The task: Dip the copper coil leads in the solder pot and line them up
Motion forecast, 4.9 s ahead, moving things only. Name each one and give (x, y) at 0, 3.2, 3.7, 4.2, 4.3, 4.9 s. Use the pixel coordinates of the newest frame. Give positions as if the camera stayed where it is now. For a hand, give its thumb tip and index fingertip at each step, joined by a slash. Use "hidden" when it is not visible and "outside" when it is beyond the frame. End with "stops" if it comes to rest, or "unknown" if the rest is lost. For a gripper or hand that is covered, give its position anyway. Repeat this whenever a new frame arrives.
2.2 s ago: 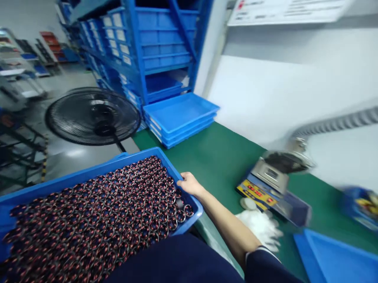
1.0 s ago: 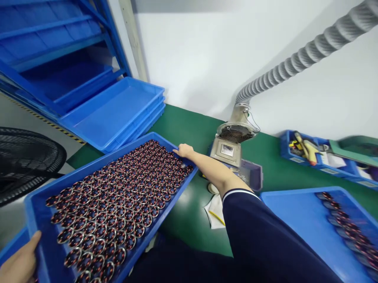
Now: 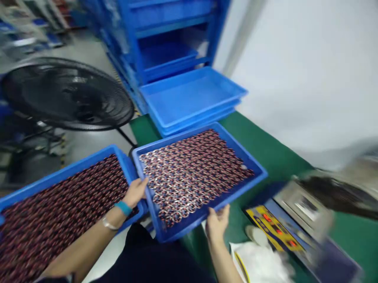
blue tray full of copper coils: (196, 176) (192, 186) stops
right hand: (208, 204)/(222, 196) (177, 255)/(175, 247) (175, 249)/(176, 240) (176, 252)/(176, 241) (176, 253)/(176, 242) (180, 254)/(178, 247)

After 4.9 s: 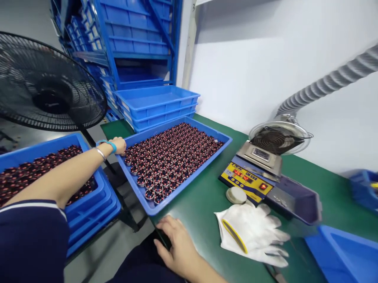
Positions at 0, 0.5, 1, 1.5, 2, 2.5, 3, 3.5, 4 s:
copper coil with leads: hidden (175, 156) (251, 191) (232, 195) (242, 196) (292, 145) (275, 141) (272, 143) (277, 140)
left hand: (130, 149)/(126, 149) (177, 152)/(169, 153) (251, 183)/(240, 184) (231, 164)/(234, 166) (227, 161)/(215, 169) (212, 237)/(219, 229) (210, 227)/(218, 218) stops
right hand: (158, 240)/(155, 230) (186, 206)/(193, 191) (247, 198)/(249, 186) (231, 206)/(232, 189) (243, 207)/(241, 191) (290, 138)/(290, 147) (271, 133)/(273, 143) (268, 135)/(272, 144) (271, 132)/(274, 142)

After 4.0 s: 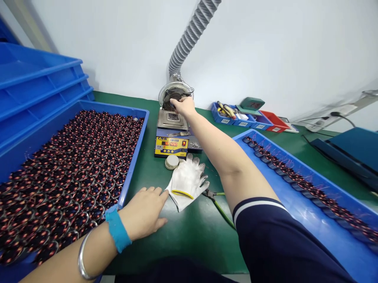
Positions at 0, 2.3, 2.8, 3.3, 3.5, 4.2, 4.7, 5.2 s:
copper coil with leads: hidden (40, 255) (45, 255) (164, 204) (185, 193) (187, 190) (193, 110) (186, 106)
left hand: (165, 216)/(167, 198) (50, 256)/(41, 258) (51, 256)/(37, 282) (173, 229)/(174, 210) (185, 225)/(184, 185) (148, 160)/(148, 178) (179, 201)/(172, 196) (176, 211)/(172, 198)
right hand: (171, 97)/(176, 105) (183, 159)/(187, 141) (149, 208)/(148, 194) (173, 204)/(154, 189) (190, 201)/(177, 178) (184, 205)/(185, 181) (187, 105)/(190, 112) unknown

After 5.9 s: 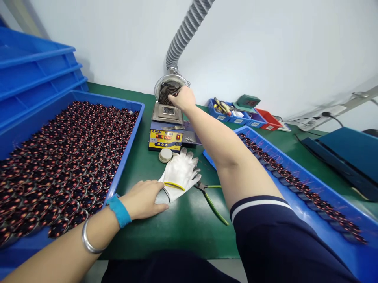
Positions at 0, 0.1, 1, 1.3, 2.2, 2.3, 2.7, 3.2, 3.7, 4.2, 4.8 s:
copper coil with leads: (174, 95) (173, 96) (170, 101) (173, 92) (217, 140) (198, 161) (172, 194) (170, 217) (169, 224) stops
green-handled cutting pliers: (211, 196) (211, 196) (211, 196) (211, 196) (211, 196) (211, 196) (211, 196) (210, 198) (210, 211) (200, 219) (200, 220)
left hand: (167, 203)/(164, 191) (167, 203)/(164, 191) (168, 204)/(165, 191) (168, 204)/(165, 191) (180, 192)/(173, 177) (186, 190)/(176, 171) (187, 193)/(181, 188) (180, 222)/(180, 213) (181, 230)/(183, 217) stops

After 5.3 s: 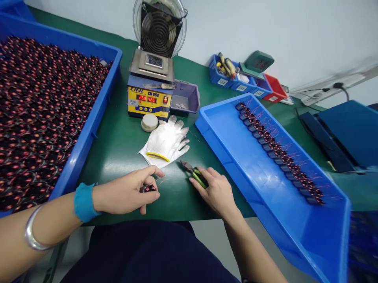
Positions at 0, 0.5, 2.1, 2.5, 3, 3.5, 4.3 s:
copper coil with leads: (148, 189) (153, 174) (179, 47) (207, 93) (237, 116) (247, 107) hidden
left hand: (161, 193)/(165, 180) (163, 168)/(158, 149) (166, 194)/(158, 149) (165, 194)/(159, 152) (154, 182)/(149, 151) (151, 175)/(146, 145) outside
right hand: (192, 177)/(195, 171) (145, 184)/(150, 167) (178, 28)/(176, 39) (211, 95)/(202, 76) (234, 114)/(238, 111) (248, 104)/(255, 103) (107, 225)/(95, 215)

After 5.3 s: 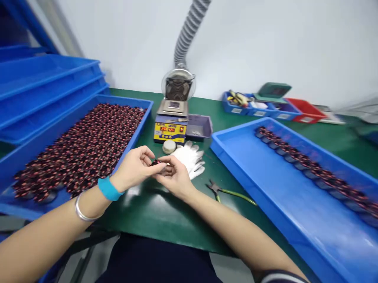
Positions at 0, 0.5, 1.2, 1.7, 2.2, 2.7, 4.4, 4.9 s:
copper coil with leads: (158, 164) (176, 155) (180, 93) (178, 94) (178, 92) (183, 88) hidden hidden
left hand: (167, 165)/(155, 159) (169, 175)/(170, 160) (162, 195)/(169, 176) (161, 196)/(169, 178) (161, 197)/(169, 177) (161, 197)/(170, 174) (67, 196)/(66, 197) (88, 208)/(80, 215)
right hand: (149, 176)/(156, 160) (180, 156)/(172, 149) (180, 80)/(179, 91) (177, 83)/(177, 94) (178, 81)/(178, 92) (183, 75)/(182, 87) unknown

